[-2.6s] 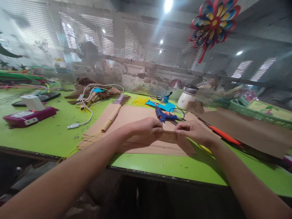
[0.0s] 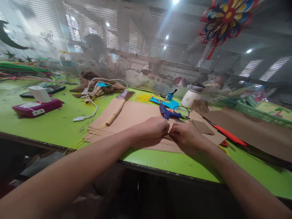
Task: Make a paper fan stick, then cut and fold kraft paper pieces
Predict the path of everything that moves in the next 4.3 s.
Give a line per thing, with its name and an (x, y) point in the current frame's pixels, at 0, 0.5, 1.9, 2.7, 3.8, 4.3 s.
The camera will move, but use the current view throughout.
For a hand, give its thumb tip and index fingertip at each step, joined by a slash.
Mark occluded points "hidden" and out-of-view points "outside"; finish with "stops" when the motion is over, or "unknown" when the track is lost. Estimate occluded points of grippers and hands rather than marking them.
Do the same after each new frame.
small folded kraft paper piece: (167, 135) (169, 134) (167, 130) (170, 133) (173, 125) (181, 127)
left hand: (164, 134)/(164, 137) (165, 133)/(163, 135) (170, 126)/(163, 133) (164, 132)/(165, 136) (161, 119)/(164, 120) (174, 130)/(172, 132)
right hand: (170, 134)/(170, 137) (173, 135)/(174, 138) (176, 129)/(171, 131) (176, 131)/(176, 135) (181, 125)/(181, 129) (190, 122)/(179, 118)

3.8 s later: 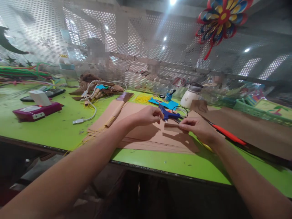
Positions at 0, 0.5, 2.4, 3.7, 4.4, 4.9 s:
small folded kraft paper piece: (172, 126) (179, 128) (169, 135) (169, 132) stops
left hand: (160, 121)/(163, 121) (173, 131)/(171, 133) unknown
right hand: (180, 126)/(180, 130) (188, 122)/(178, 119) (172, 136)/(174, 140) (177, 134)/(175, 136) (173, 131)/(172, 134) (176, 132)/(176, 135)

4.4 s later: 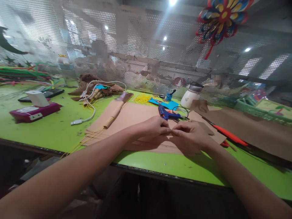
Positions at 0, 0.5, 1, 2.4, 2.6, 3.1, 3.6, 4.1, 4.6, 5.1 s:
small folded kraft paper piece: (171, 133) (170, 132) (169, 134) (180, 130) (176, 134) (172, 130) (168, 137) stops
left hand: (171, 132)/(167, 136) (165, 131)/(163, 135) (164, 132)/(164, 135) (171, 132)/(166, 135) (175, 138)/(174, 143) (164, 124)/(162, 127) (161, 129)/(161, 132) (161, 131)/(161, 133) (163, 134)/(163, 136) (166, 134)/(165, 137)
right hand: (173, 132)/(172, 134) (176, 133)/(176, 136) (174, 134)/(177, 139) (180, 135)/(173, 126) (181, 136)/(177, 136) (174, 134)/(169, 137) (173, 135)/(172, 138) (172, 135)/(173, 140) (170, 136)/(168, 138) (169, 137)/(168, 140)

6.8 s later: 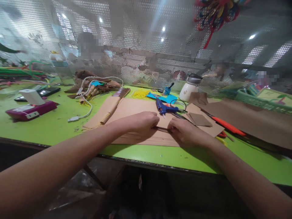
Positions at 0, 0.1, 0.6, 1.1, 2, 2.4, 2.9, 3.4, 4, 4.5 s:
small folded kraft paper piece: (162, 129) (163, 129) (161, 129) (161, 126) (164, 127) (165, 127) (166, 126) (165, 125) (165, 125) (166, 122)
left hand: (152, 127)/(154, 129) (153, 126)/(153, 129) (153, 126)/(155, 128) (161, 123)/(156, 130) (163, 129)/(165, 131) (164, 129)/(166, 130) (164, 126)/(162, 130) (158, 126)/(161, 126) (154, 127)/(159, 127) (156, 123)/(158, 125)
right hand: (172, 131)/(170, 132) (172, 131)/(171, 133) (170, 132)/(170, 134) (168, 129)/(166, 130) (168, 127)/(169, 129) (168, 127)/(171, 130) (170, 126)/(170, 128) (171, 124)/(169, 126) (172, 125)/(170, 127) (176, 119)/(173, 123)

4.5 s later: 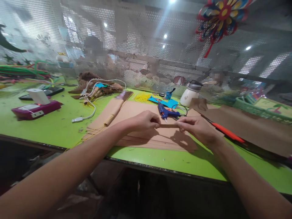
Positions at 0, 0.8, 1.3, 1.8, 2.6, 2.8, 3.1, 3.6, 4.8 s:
small folded kraft paper piece: (169, 126) (175, 123) (171, 125) (172, 125) (171, 124) (170, 124) (170, 124) (169, 125) (168, 123)
left hand: (159, 127)/(160, 129) (168, 128)/(168, 130) (166, 131)/(172, 130) (166, 132)/(173, 130) (165, 130)/(170, 129) (165, 131)/(171, 130) (164, 129)/(170, 129) (162, 128)/(169, 127) (165, 127)/(168, 128)
right hand: (178, 124)/(176, 127) (177, 128)/(171, 121) (178, 122)/(175, 118) (178, 122)/(175, 117) (178, 123)/(177, 125) (177, 122)/(176, 125) (178, 121)/(175, 124) (176, 126)/(175, 124) (177, 123)/(174, 116)

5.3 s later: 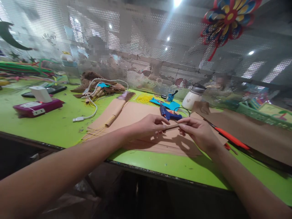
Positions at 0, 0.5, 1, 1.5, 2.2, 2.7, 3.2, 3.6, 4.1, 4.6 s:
small folded kraft paper piece: (172, 127) (173, 127) (172, 128) (177, 125) (177, 128) (167, 135) (166, 137) (167, 139) stops
left hand: (171, 128)/(173, 129) (170, 131)/(173, 132) (166, 130)/(171, 132) (171, 131)/(170, 138) (175, 129)/(174, 137) (165, 134)/(166, 136) (163, 135)/(165, 137) (162, 137)/(161, 141) (167, 138)/(164, 142) (163, 138)/(162, 141)
right hand: (180, 126)/(178, 123) (180, 124)/(176, 123) (178, 128)/(176, 126) (185, 128)/(180, 119) (180, 129)/(176, 129) (172, 136)/(169, 139) (170, 138)/(167, 140) (170, 139)/(169, 142) (170, 140)/(168, 142) (174, 140)/(175, 144)

